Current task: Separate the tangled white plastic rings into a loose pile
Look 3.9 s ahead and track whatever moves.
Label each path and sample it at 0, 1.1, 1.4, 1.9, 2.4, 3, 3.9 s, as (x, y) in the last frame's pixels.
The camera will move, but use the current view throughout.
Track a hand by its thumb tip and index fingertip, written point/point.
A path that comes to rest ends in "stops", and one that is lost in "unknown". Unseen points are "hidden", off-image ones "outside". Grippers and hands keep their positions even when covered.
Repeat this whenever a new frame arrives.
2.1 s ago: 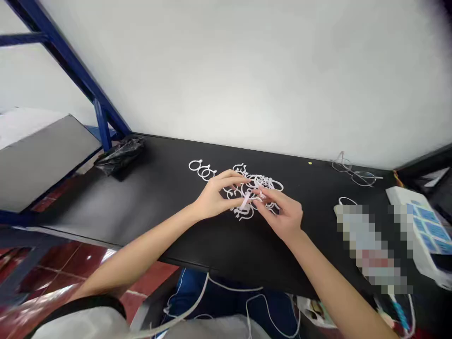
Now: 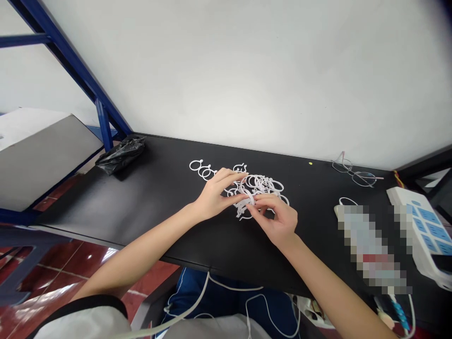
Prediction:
white plastic ring: (248, 195) (237, 169) (238, 171) (241, 173) (244, 177) (248, 182) (250, 186)
left hand: (248, 197)/(250, 176) (237, 176)/(235, 161) (239, 179)/(237, 163) (241, 183)/(239, 166) (243, 186)/(242, 168) (246, 192)/(247, 173) (247, 196)/(249, 177)
right hand: (251, 206)/(256, 208) (265, 191)/(267, 185) (273, 178)/(273, 177) (267, 189)/(269, 173) (265, 185)/(265, 178) (266, 187)/(263, 180) (261, 196)/(260, 191)

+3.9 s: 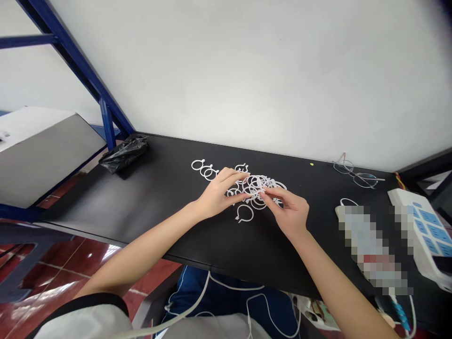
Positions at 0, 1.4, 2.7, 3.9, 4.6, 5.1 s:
white plastic ring: (253, 186) (204, 165) stops
white plastic ring: (244, 213) (244, 213) (241, 224) (253, 191) (251, 192) (250, 193)
left hand: (249, 196)/(251, 177) (209, 165)/(201, 162) (240, 188)/(240, 190) (256, 198)/(259, 179) (254, 204)/(258, 179) (252, 207)/(253, 186)
right hand: (263, 195)/(262, 190) (267, 192)/(261, 187) (239, 236)/(241, 227) (265, 196)/(261, 185) (263, 195)/(262, 194) (263, 199)/(260, 204)

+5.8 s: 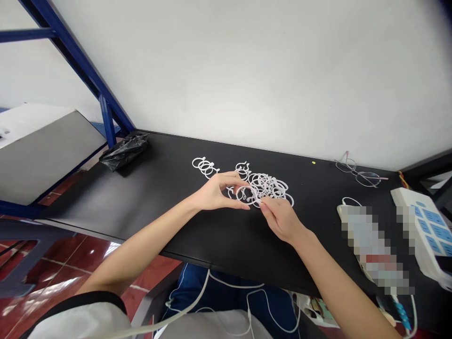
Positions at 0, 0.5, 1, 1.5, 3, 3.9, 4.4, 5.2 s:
white plastic ring: (246, 195) (239, 184) (206, 161) (206, 169) hidden hidden hidden hidden
white plastic ring: hidden hidden hidden hidden (234, 186) (234, 187) (238, 185) (250, 188)
left hand: (247, 210)/(253, 190) (245, 199)/(248, 181) (212, 165)/(206, 157) (215, 179)/(213, 165) (240, 192)/(237, 192) (241, 190)/(237, 189) (245, 189)/(247, 181) (255, 206)/(251, 183)
right hand: (261, 204)/(263, 215) (263, 200)/(260, 204) (279, 188)/(274, 183) (279, 186)/(272, 183) (255, 200)/(251, 198) (271, 187)/(269, 186) (271, 186)/(270, 183) (264, 190)/(265, 188)

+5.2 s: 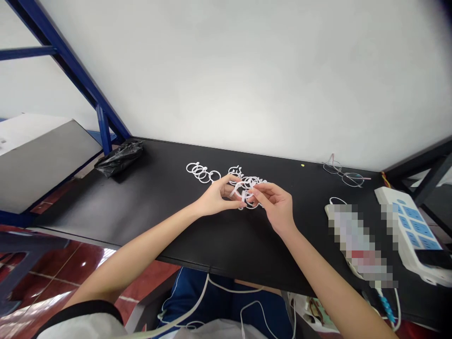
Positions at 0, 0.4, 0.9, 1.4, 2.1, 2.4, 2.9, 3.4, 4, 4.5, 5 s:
left hand: (244, 207)/(241, 186) (240, 196)/(233, 176) (239, 200)/(237, 178) (236, 187)/(239, 179) (240, 192)/(240, 178) (242, 201)/(243, 185) (243, 200)/(242, 194) (244, 201)/(245, 186) (240, 204)/(234, 196) (240, 205)/(235, 198) (241, 206)/(239, 193)
right hand: (252, 191)/(253, 189) (257, 185)/(263, 186) (252, 188)/(258, 185) (251, 190)/(255, 188) (251, 192)/(249, 189) (247, 198)/(242, 195) (248, 197)/(244, 194) (254, 196)/(252, 193) (248, 202)/(248, 208) (249, 204)/(248, 210) (249, 200)/(247, 203)

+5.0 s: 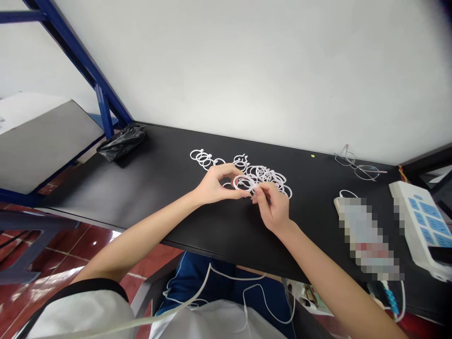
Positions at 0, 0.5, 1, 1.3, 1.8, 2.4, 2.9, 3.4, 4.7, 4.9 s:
white plastic ring: (243, 184) (245, 180) (243, 180) (242, 180) (223, 156) (215, 159) (222, 160) stops
white plastic ring: (230, 191) (230, 191) (230, 191) (230, 191) (230, 191) (230, 191) (230, 191) (228, 188) (224, 177) (234, 183)
left hand: (248, 195)/(247, 181) (250, 192)/(250, 171) (248, 192)/(249, 174) (247, 192)/(248, 174) (229, 164)/(227, 152) (218, 163)/(214, 156) (221, 163)/(219, 154) (228, 182)/(233, 182) (234, 177)/(219, 181) (240, 174)/(227, 188)
right hand: (257, 189)/(254, 193) (255, 188)/(250, 187) (254, 190)/(248, 192) (253, 189)/(247, 192) (258, 188)/(253, 186) (259, 187)/(254, 188) (259, 187)/(254, 187) (258, 187)/(253, 187) (257, 188)/(252, 189) (252, 190)/(252, 177)

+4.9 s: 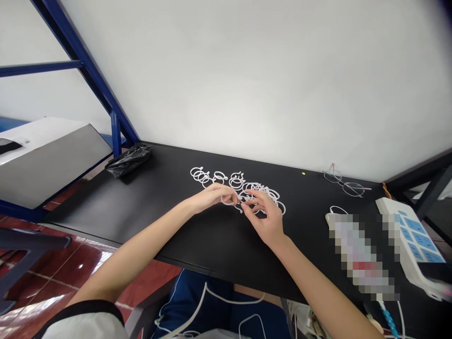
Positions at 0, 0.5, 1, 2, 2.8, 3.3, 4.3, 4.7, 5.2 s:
white plastic ring: (229, 199) (234, 201) (238, 199) (235, 206) (233, 207) (233, 207) (232, 200) (231, 196) (231, 191)
left hand: (234, 190)/(223, 203) (236, 193)/(242, 203) (243, 202)/(243, 197) (244, 204)/(240, 211) (240, 199)/(237, 211) (240, 199)/(237, 212) (243, 200)/(234, 209) (240, 195)/(231, 208) (234, 187)/(239, 193)
right hand: (246, 205)/(246, 193) (243, 209)/(240, 200) (248, 205)/(245, 206) (245, 208)/(249, 220) (245, 206)/(246, 222) (245, 207)/(245, 221) (239, 210)/(233, 209) (235, 211)/(231, 199) (235, 210)/(231, 197)

